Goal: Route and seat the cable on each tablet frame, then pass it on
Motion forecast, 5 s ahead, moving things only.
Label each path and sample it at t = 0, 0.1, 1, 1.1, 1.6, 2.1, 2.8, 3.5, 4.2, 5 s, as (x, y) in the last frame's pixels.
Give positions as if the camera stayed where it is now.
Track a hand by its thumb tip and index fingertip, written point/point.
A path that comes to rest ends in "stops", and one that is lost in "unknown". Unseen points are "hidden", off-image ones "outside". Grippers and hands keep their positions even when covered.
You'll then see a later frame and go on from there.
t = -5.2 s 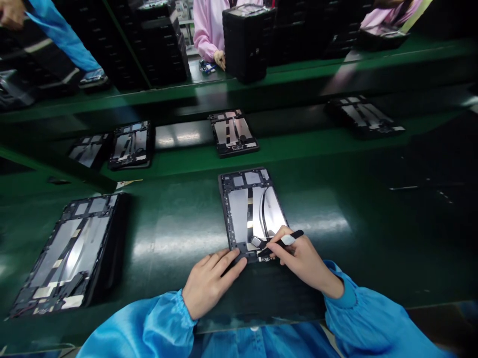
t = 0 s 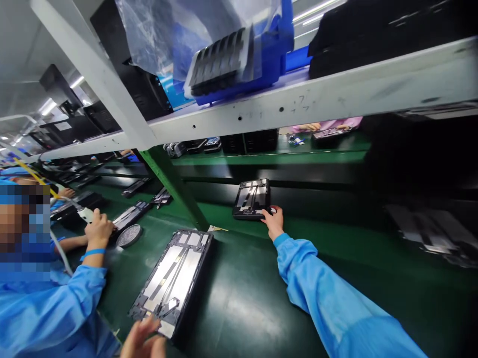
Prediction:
black tweezers with white label: (273, 211) (278, 213) outside outside outside outside outside outside outside outside
open black tablet frame: (252, 199) (254, 202) (358, 339) (362, 346) (360, 339) stops
right hand: (263, 205)/(265, 204) (269, 207)/(271, 206) outside outside outside outside outside outside outside outside

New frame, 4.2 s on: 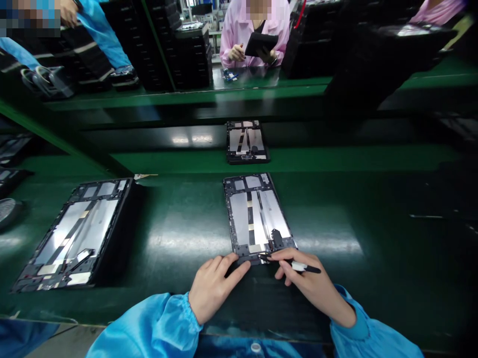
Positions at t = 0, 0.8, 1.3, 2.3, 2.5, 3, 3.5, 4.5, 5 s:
black tweezers with white label: (299, 266) (295, 281) (272, 287) (261, 231) (261, 230) (281, 233) (283, 238) (319, 239) (285, 227)
open black tablet frame: (258, 217) (258, 217) (258, 217) (258, 217) (258, 217) (258, 217) (258, 217) (260, 199) (243, 133)
open black tablet frame: (247, 141) (247, 141) (247, 141) (247, 141) (247, 141) (247, 141) (247, 141) (247, 141) (177, 138)
left hand: (232, 271)/(246, 262) (234, 305)/(245, 299) (241, 316)/(254, 312) (236, 274)/(243, 268) (236, 274)/(243, 268) (234, 275)/(247, 265) (233, 271)/(247, 263) (260, 242)/(262, 226) (180, 146)/(175, 146)
right hand: (277, 260)/(269, 261) (266, 282)/(264, 280) (254, 292)/(259, 298) (245, 242)/(251, 243) (246, 243)/(252, 244) (262, 238)/(267, 244) (265, 241)/(269, 251) (299, 228)/(289, 227) (271, 225)/(262, 222)

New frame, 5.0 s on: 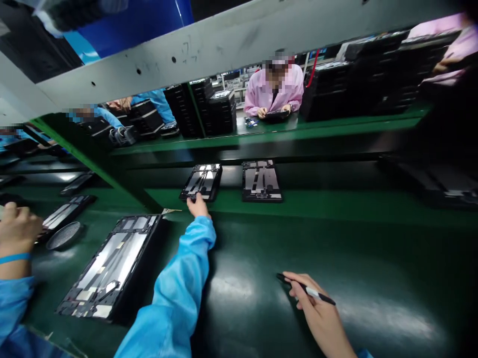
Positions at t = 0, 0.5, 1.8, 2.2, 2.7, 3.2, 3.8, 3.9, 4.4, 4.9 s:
black tweezers with white label: (310, 290) (317, 287) (343, 352) (283, 345) (275, 347) (279, 346) outside outside outside outside
open black tablet frame: (202, 182) (205, 182) (277, 279) stops
left hand: (205, 186)/(201, 185) (195, 191)/(199, 193) (251, 331)/(252, 303) (258, 334)/(257, 339) (239, 341)/(255, 330) (241, 342)/(258, 333) (241, 340)/(259, 331) (241, 339)/(259, 331) (238, 343)/(255, 337) outside
right hand: (292, 284)/(282, 277) (300, 276)/(288, 267) (306, 338)/(305, 305) (271, 333)/(263, 328) (275, 336)/(256, 323) (273, 332)/(259, 316) (282, 349)/(273, 343) (282, 350)/(273, 343) (283, 355)/(274, 346) outside

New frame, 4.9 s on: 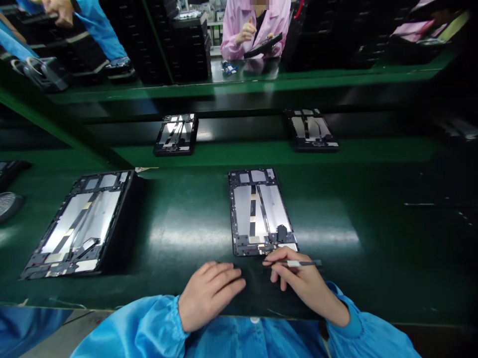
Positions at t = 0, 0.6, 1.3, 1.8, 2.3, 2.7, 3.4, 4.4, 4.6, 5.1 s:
black tweezers with white label: (293, 264) (274, 275) (263, 221) (263, 222) (283, 226) (283, 228) (285, 228) (271, 150) (276, 152) (307, 249)
open black tablet frame: (311, 129) (311, 129) (311, 129) (311, 129) (311, 129) (311, 129) (311, 129) (248, 130) (248, 136) (258, 209)
left hand: (235, 286)/(246, 279) (241, 301)/(257, 300) (234, 261)/(242, 254) (234, 260)/(242, 253) (232, 260)/(245, 254) (232, 258)/(245, 253) (234, 257)/(252, 249) (220, 158)/(221, 140) (223, 157)/(224, 142) (231, 253)/(232, 227)
right hand: (266, 263)/(263, 264) (258, 278)/(263, 286) (246, 231)/(254, 235) (247, 231)/(253, 234) (264, 229)/(268, 237) (266, 232)/(269, 240) (270, 230)/(275, 241) (269, 149)/(269, 143) (270, 149)/(269, 143) (291, 250)/(291, 227)

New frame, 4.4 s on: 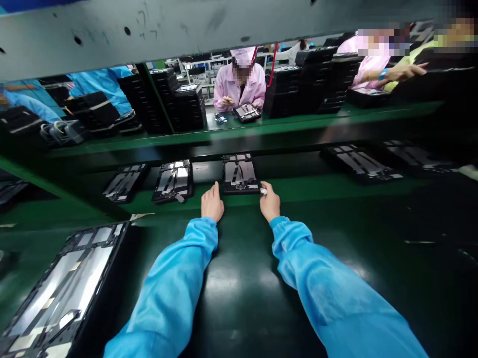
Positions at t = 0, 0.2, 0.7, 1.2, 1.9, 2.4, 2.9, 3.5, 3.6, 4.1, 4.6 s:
black tweezers with white label: (264, 191) (268, 193) (316, 309) (263, 319) (263, 316) (262, 316) (260, 322) (293, 323) (296, 322) (290, 322) (282, 333)
open black tablet frame: (240, 174) (241, 179) (255, 260) stops
left hand: (216, 200)/(216, 183) (219, 199)/(220, 184) (230, 318)/(229, 284) (241, 309)/(245, 309) (242, 315)/(244, 299) (240, 318)/(243, 316) (228, 327)/(239, 311) (227, 324)/(243, 310) (227, 325)/(242, 311) (226, 324)/(243, 312) (225, 327)/(239, 316)
right hand: (262, 190)/(261, 184) (262, 190)/(262, 185) (299, 310)/(294, 279) (254, 308)/(238, 299) (251, 308)/(241, 298) (252, 310)/(239, 298) (252, 309)/(237, 297) (267, 310)/(252, 295) (272, 311)/(255, 294) (269, 311)/(266, 317) (262, 328)/(254, 324)

